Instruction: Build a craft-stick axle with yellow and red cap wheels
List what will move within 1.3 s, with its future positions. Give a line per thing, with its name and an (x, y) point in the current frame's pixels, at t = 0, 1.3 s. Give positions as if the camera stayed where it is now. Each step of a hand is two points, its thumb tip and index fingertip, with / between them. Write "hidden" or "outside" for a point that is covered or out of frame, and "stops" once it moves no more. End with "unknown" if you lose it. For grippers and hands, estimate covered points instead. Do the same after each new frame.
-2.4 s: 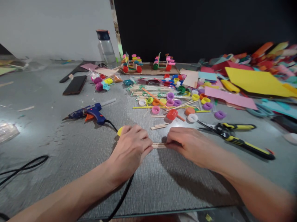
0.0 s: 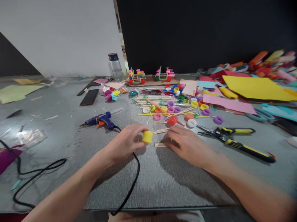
flat bundle of wooden sticks: (163, 145) (136, 173)
yellow cap wheel: (147, 136) (59, 150)
blue hot glue gun: (101, 120) (132, 93)
left hand: (145, 141)/(149, 134) (123, 136)/(91, 122)
right hand: (165, 143)/(166, 144) (138, 103)/(140, 101)

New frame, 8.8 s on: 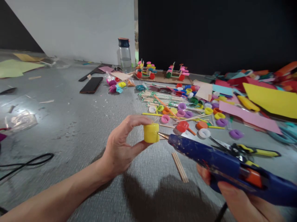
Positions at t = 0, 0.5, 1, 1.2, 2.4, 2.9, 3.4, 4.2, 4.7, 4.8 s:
right hand: (215, 186)/(203, 157) (219, 184)/(196, 166) (218, 183)/(201, 165) (215, 186)/(199, 160) (224, 182)/(198, 167) (219, 180)/(195, 170) unknown

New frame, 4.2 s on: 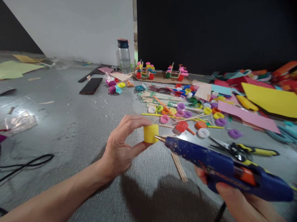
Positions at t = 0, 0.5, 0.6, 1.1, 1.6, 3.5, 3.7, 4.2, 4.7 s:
flat bundle of wooden sticks: (180, 167) (180, 167) (180, 167) (180, 167) (180, 167) (180, 167) (180, 167) (183, 144) (193, 156)
yellow cap wheel: (151, 133) (150, 133) (150, 133) (150, 132) (150, 134) (141, 137) (148, 139) (159, 145) (164, 152)
blue hot glue gun: (226, 170) (227, 166) (228, 165) (226, 165) (227, 166) (116, 115) stops
left hand: (152, 140)/(152, 125) (153, 140)/(152, 125) (152, 140)/(151, 124) (152, 141)/(151, 123) (152, 140)/(151, 124) (148, 146)/(140, 129) (154, 146)/(149, 131) (160, 152)/(161, 138) (161, 153)/(170, 145)
right hand: (214, 186)/(204, 153) (217, 179)/(204, 151) (221, 179)/(200, 161) (219, 180)/(199, 154) (212, 180)/(196, 161) (141, 124)/(145, 122) (171, 149)/(186, 157) (181, 145)/(181, 150) (183, 153)/(182, 162)

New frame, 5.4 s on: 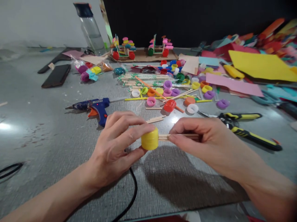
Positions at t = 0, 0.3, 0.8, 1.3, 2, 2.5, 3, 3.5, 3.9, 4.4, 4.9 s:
flat bundle of wooden sticks: (178, 136) (178, 136) (178, 136) (169, 135) (165, 136) (165, 135) (164, 136) (163, 135) (160, 136) stops
right hand: (167, 136)/(173, 149) (166, 137)/(176, 151) (166, 136)/(176, 150) (163, 135)/(170, 145) (160, 135)/(166, 144) (159, 135)/(166, 143) (159, 133)/(163, 143) (165, 138)/(163, 135) (162, 136)/(163, 139) (161, 135)/(164, 141) (160, 133)/(164, 141)

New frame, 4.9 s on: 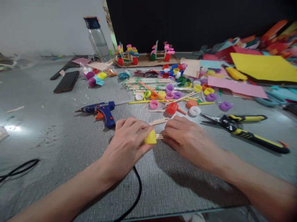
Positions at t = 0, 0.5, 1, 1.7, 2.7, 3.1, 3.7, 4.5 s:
red cap wheel: (172, 109) (172, 109) (172, 109) (172, 109) (172, 109) (172, 109) (172, 108) (89, 156)
left hand: (152, 142)/(155, 131) (152, 142)/(155, 131) (150, 144)/(154, 131) (145, 127)/(144, 116) (87, 85)/(89, 88) (139, 119)/(136, 115) (151, 121)/(151, 114) (102, 166)/(98, 141)
right hand: (164, 134)/(167, 142) (164, 134)/(167, 142) (162, 137)/(165, 141) (182, 112)/(180, 119) (180, 114)/(177, 112) (205, 89)/(200, 97) (173, 110)/(174, 104) (110, 120)/(110, 112)

